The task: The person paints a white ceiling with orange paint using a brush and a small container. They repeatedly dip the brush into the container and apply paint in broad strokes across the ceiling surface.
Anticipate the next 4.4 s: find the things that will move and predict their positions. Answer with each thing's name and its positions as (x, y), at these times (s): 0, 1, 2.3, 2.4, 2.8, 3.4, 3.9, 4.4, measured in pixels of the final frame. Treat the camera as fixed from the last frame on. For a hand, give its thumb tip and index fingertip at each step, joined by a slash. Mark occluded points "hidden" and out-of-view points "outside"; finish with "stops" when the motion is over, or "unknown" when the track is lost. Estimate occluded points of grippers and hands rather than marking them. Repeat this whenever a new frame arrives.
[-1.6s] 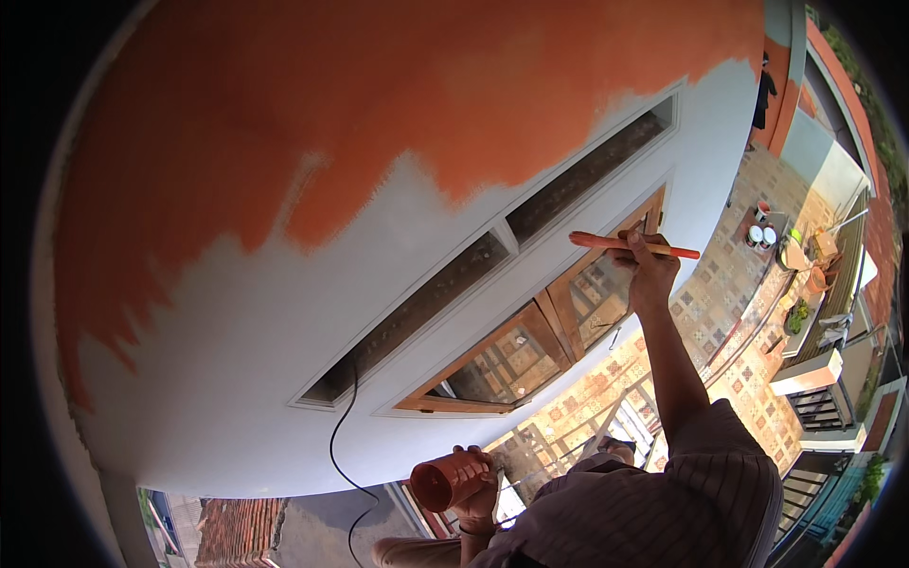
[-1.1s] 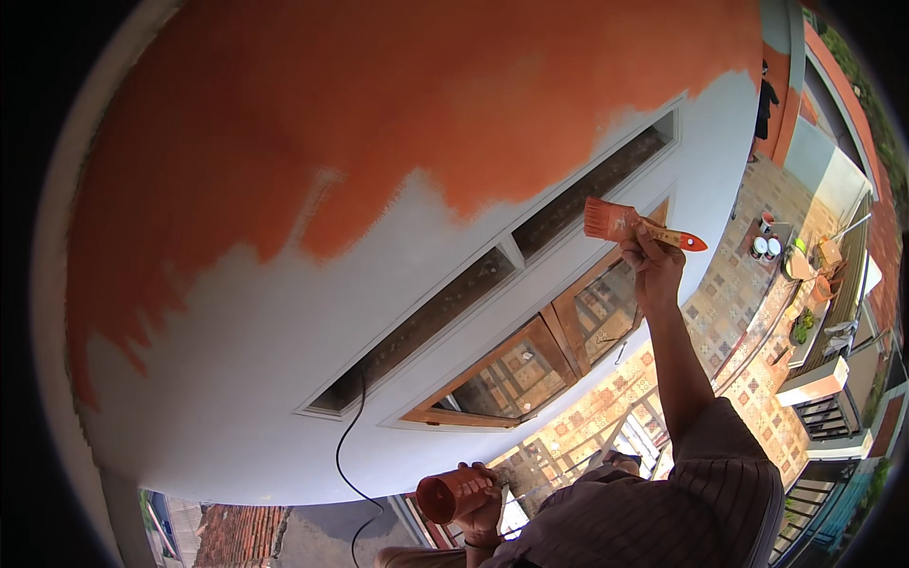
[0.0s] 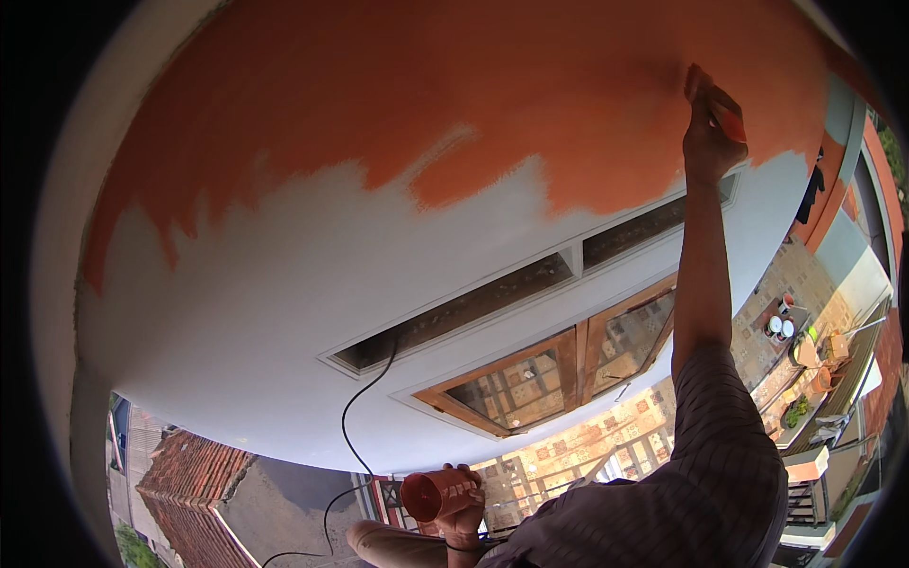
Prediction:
wide paintbrush with orange-tipped wooden handle: (713, 102) (494, 235) (485, 46) (442, 158) (473, 25) (454, 39) (349, 251) (610, 145)
right hand: (695, 90)/(703, 86) (477, 222)/(464, 225) (453, 47)/(429, 46) (439, 146)/(422, 150) (440, 29)/(429, 23) (420, 49)/(416, 41) (356, 252)/(357, 258) (583, 139)/(586, 133)

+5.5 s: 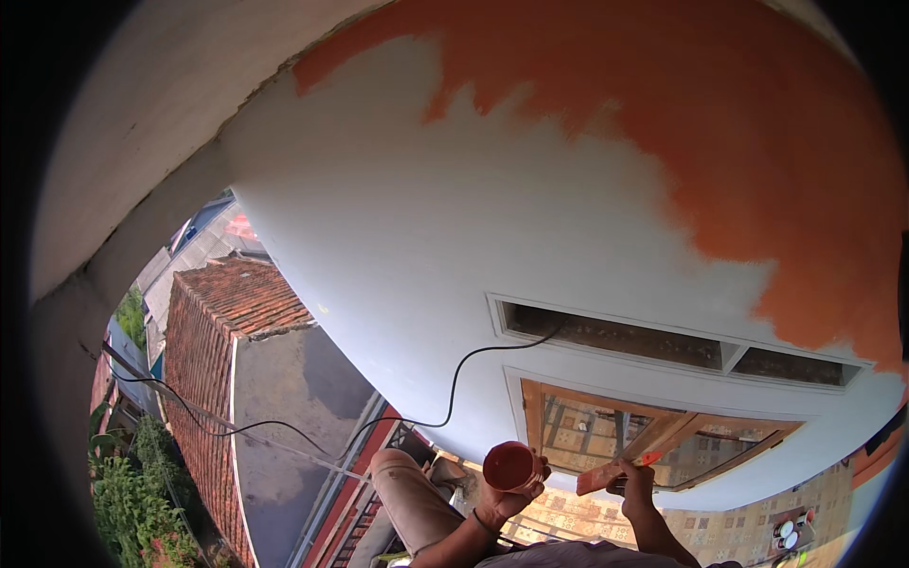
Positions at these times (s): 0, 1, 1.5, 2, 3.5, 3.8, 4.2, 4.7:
wide paintbrush with orange-tipped wooden handle: (618, 473) (621, 463) (622, 463) (622, 462) (637, 436) (635, 439) (571, 467) (562, 468)
small round orange paint container: (511, 469) (517, 466) (521, 467) (522, 466) (521, 467) (527, 468) (529, 469) (538, 468)
right hand: (621, 461)/(616, 465) (616, 459)/(620, 456) (618, 458)/(621, 455) (617, 456)/(620, 453) (644, 436)/(643, 426) (647, 444)/(651, 422) (561, 476)/(563, 457) (543, 475)/(544, 459)

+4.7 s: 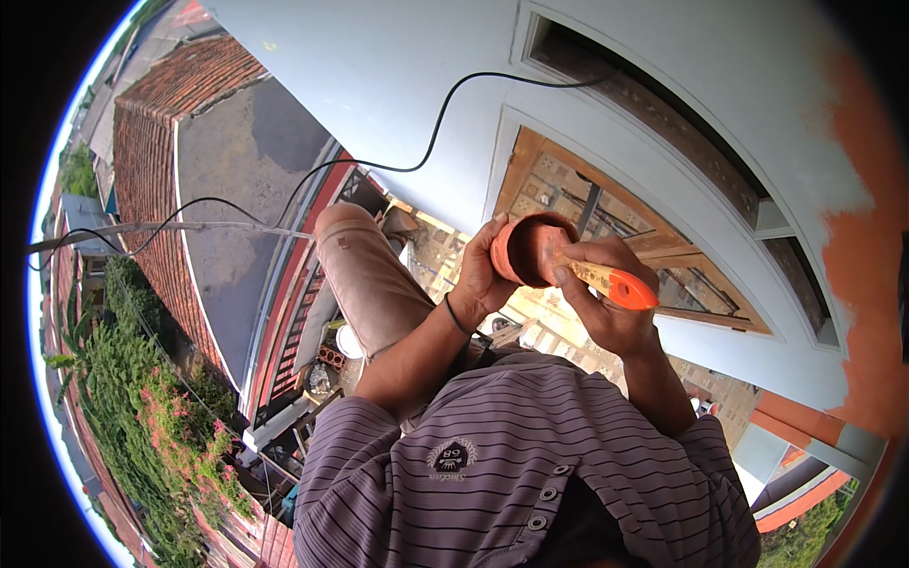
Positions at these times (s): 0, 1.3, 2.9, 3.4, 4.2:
wide paintbrush with orange-tipped wooden handle: (591, 271) (605, 268) (617, 246) (634, 242) (653, 236)
right hand: (560, 272)/(571, 251) (580, 266)/(587, 250) (663, 236)/(629, 249) (683, 232)/(649, 235) (680, 229)/(671, 217)

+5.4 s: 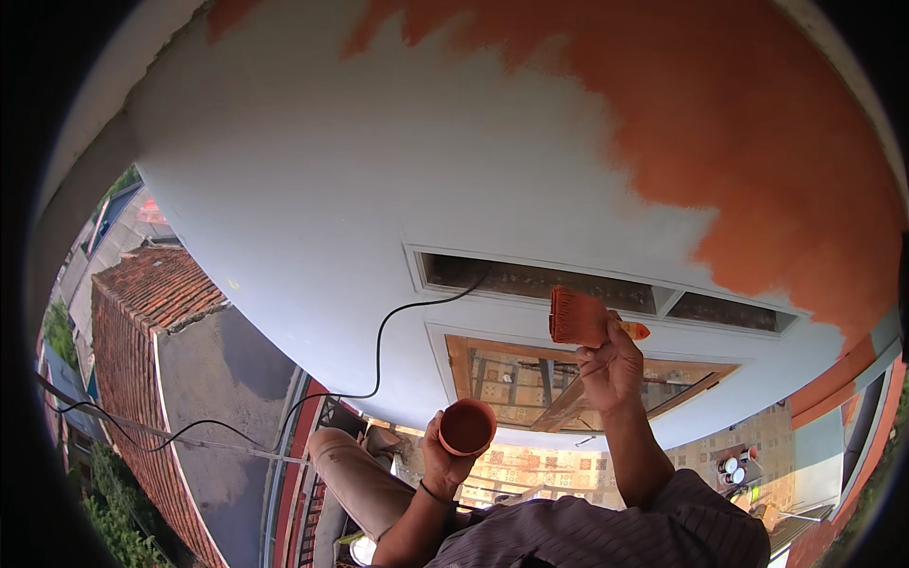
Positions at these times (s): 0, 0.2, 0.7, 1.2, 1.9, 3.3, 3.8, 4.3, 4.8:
wide paintbrush with orange-tipped wooden handle: (596, 321) (615, 303) (636, 254) (568, 251) (604, 276) (496, 423) (509, 415) (525, 412) (501, 429)
left hand: (438, 415)/(460, 404) (437, 414)/(459, 404) (433, 415)/(457, 405) (429, 414)/(458, 408) (426, 416)/(462, 411) (446, 411)/(475, 405) stops
right hand: (615, 322)/(611, 312) (632, 303)/(631, 295) (624, 251)/(638, 244) (575, 247)/(580, 244) (608, 270)/(616, 269) (483, 430)/(480, 417) (491, 425)/(493, 410) (512, 419)/(515, 407) (487, 440)/(477, 425)

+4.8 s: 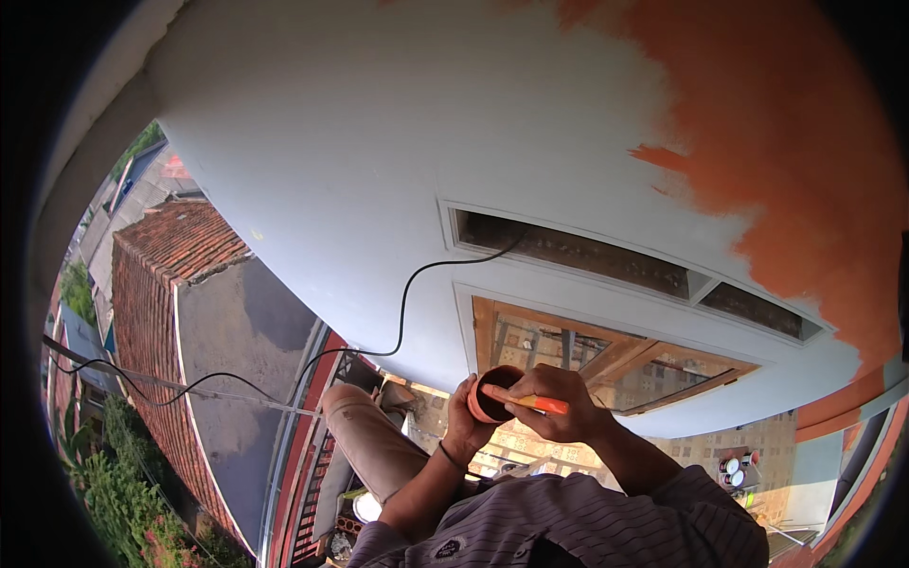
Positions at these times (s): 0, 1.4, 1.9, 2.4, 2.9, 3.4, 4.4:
wide paintbrush with orange-tipped wooden handle: (524, 400) (528, 389) (532, 383) (531, 382) (523, 363) (512, 354) (659, 160)
small round orange paint container: (496, 395) (500, 391) (499, 389) (499, 390) (487, 378) (477, 377) (469, 382)
left hand: (469, 376)/(500, 372) (476, 372)/(508, 365) (472, 372)/(505, 365) (471, 373)/(503, 365) (456, 361)/(486, 355) (441, 360)/(461, 356) (436, 365)/(461, 356)
right hand: (509, 410)/(500, 394) (507, 398)/(518, 390) (507, 393)/(516, 384) (512, 390)/(519, 379) (510, 367)/(519, 357) (498, 360)/(503, 349) (655, 160)/(666, 157)

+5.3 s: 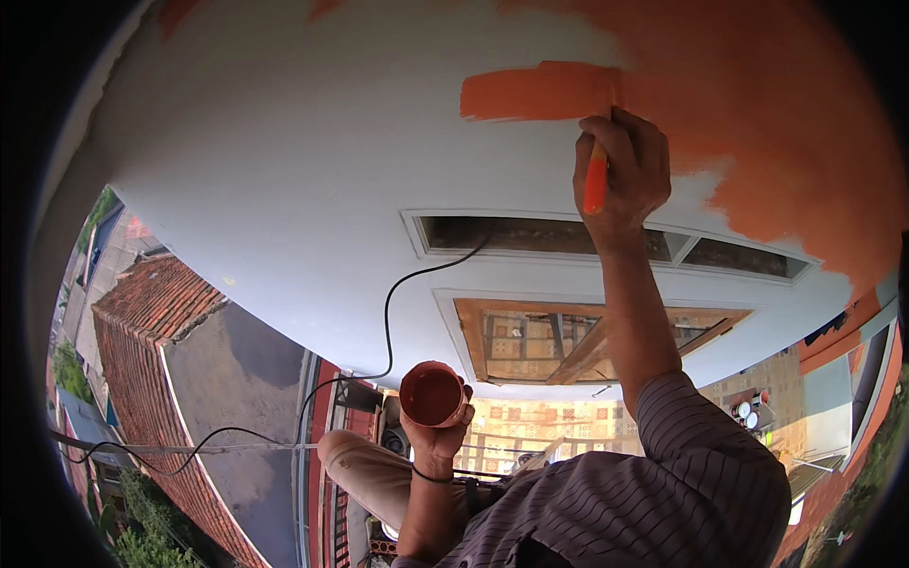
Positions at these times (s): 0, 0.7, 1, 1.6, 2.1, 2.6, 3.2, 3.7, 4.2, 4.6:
wide paintbrush with orange-tipped wooden handle: (602, 142) (443, 142) (608, 29) (494, 60) (434, 49) outside (796, 32) (632, 167) (644, 210) (581, 243)
small round orange paint container: (433, 396) (450, 399) stops
left hand: (405, 388)/(436, 371) (419, 388)/(446, 373) (417, 391)/(442, 376) (422, 388)/(441, 375) (418, 389)/(439, 376) (417, 390)/(437, 378) (416, 391)/(442, 376) (423, 392)/(450, 378) stops
right hand: (599, 128)/(596, 125) (455, 120)/(443, 125) (585, 19)/(569, 14) (510, 50)/(498, 51) (456, 32)/(430, 31) outside (785, 22)/(787, 16) (635, 167)/(635, 169) (636, 210)/(638, 211) (588, 234)/(590, 239)

